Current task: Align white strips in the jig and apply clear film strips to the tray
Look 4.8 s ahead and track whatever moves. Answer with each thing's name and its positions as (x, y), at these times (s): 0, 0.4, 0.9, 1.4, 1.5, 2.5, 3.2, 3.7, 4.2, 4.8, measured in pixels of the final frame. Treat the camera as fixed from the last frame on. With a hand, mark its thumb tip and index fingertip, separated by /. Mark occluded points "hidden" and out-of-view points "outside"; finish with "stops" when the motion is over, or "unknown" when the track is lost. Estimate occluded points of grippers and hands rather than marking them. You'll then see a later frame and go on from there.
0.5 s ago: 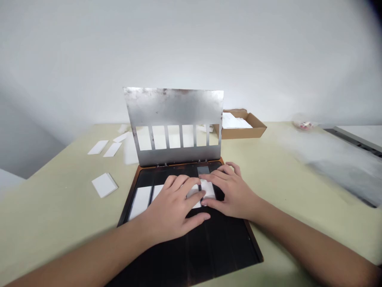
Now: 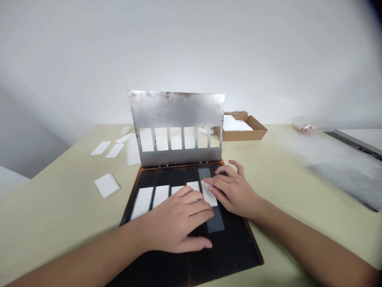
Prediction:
left hand: (213, 247)/(215, 219) (213, 250)/(214, 221) (213, 259)/(215, 221) (212, 265)/(215, 222) (212, 266)/(216, 223) (212, 270)/(215, 222) (213, 260)/(215, 221) stops
right hand: (212, 188)/(204, 183) (211, 204)/(205, 178) (213, 208)/(206, 182) stops

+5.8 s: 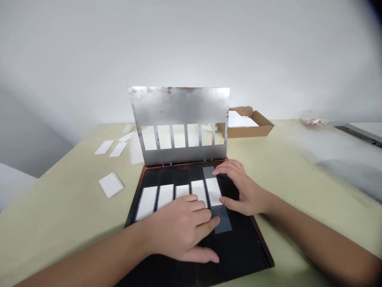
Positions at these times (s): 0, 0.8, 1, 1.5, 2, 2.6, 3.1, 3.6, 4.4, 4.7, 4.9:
clear film strip: (216, 198) (216, 198) (216, 198) (216, 198) (214, 191) (214, 188) (215, 188) (214, 188) (217, 194) (217, 198) (216, 198)
left hand: (220, 265)/(222, 221) (221, 265)/(222, 221) (221, 265)/(222, 221) (220, 261)/(221, 221) (217, 232)/(218, 203) (219, 241)/(222, 219) (217, 223)/(221, 205) (214, 216)/(213, 200) (213, 221)/(217, 201) (218, 240)/(219, 216) (219, 243)/(219, 217)
right hand: (222, 199)/(215, 176) (224, 197)/(214, 182) (223, 197)/(213, 183) (219, 205)/(210, 177) (218, 222)/(206, 178) (219, 197)/(207, 176) (222, 193)/(207, 176) (223, 185)/(207, 174) (223, 186)/(213, 171) (219, 209)/(213, 177) (220, 208)/(214, 180)

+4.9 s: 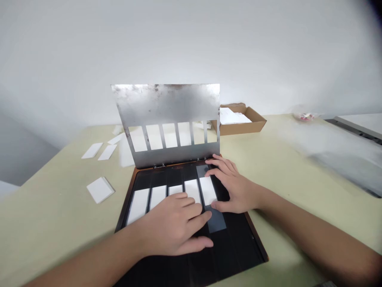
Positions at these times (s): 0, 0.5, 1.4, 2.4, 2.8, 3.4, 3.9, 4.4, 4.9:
left hand: (213, 243)/(212, 216) (213, 248)/(212, 217) (213, 252)/(212, 217) (214, 251)/(212, 216) (213, 252)/(212, 217) (214, 252)/(212, 216) (213, 246)/(212, 216) stops
right hand: (214, 207)/(207, 179) (214, 206)/(208, 179) (214, 206)/(207, 180) (213, 206)/(207, 180) (213, 206)/(206, 178) (215, 186)/(208, 179) (219, 189)/(209, 193) (212, 202)/(205, 184) (215, 204)/(201, 179)

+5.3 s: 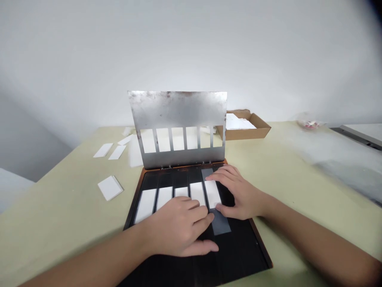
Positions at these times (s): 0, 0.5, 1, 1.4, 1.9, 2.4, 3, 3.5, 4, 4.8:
right hand: (220, 207)/(207, 182) (219, 206)/(208, 181) (220, 207)/(207, 181) (220, 207)/(207, 182) (219, 207)/(207, 184) (219, 207)/(208, 188) (219, 207)/(207, 189) (218, 207)/(209, 190) (220, 200)/(209, 191) (219, 208)/(208, 188)

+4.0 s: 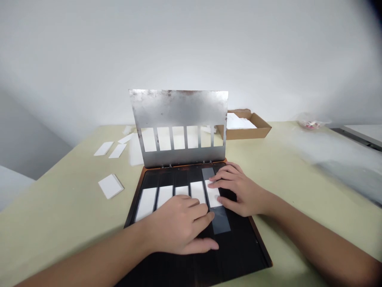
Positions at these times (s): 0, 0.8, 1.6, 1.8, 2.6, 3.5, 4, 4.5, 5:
clear film strip: (215, 199) (215, 200) (214, 197) (214, 193) (213, 189) (213, 190) (216, 199) stops
left hand: (218, 247)/(215, 216) (218, 249)/(216, 217) (216, 237)/(213, 212) (213, 222)/(213, 202) (214, 223)/(219, 208) (213, 217)/(211, 199) (218, 236)/(215, 208) (218, 237)/(216, 213) (217, 245)/(216, 225)
right hand: (220, 199)/(209, 190) (219, 207)/(208, 187) (224, 233)/(208, 190) (220, 228)/(208, 190) (218, 193)/(209, 183) (211, 202)/(206, 185) (216, 186)/(207, 182) (218, 210)/(212, 181) (218, 207)/(211, 180)

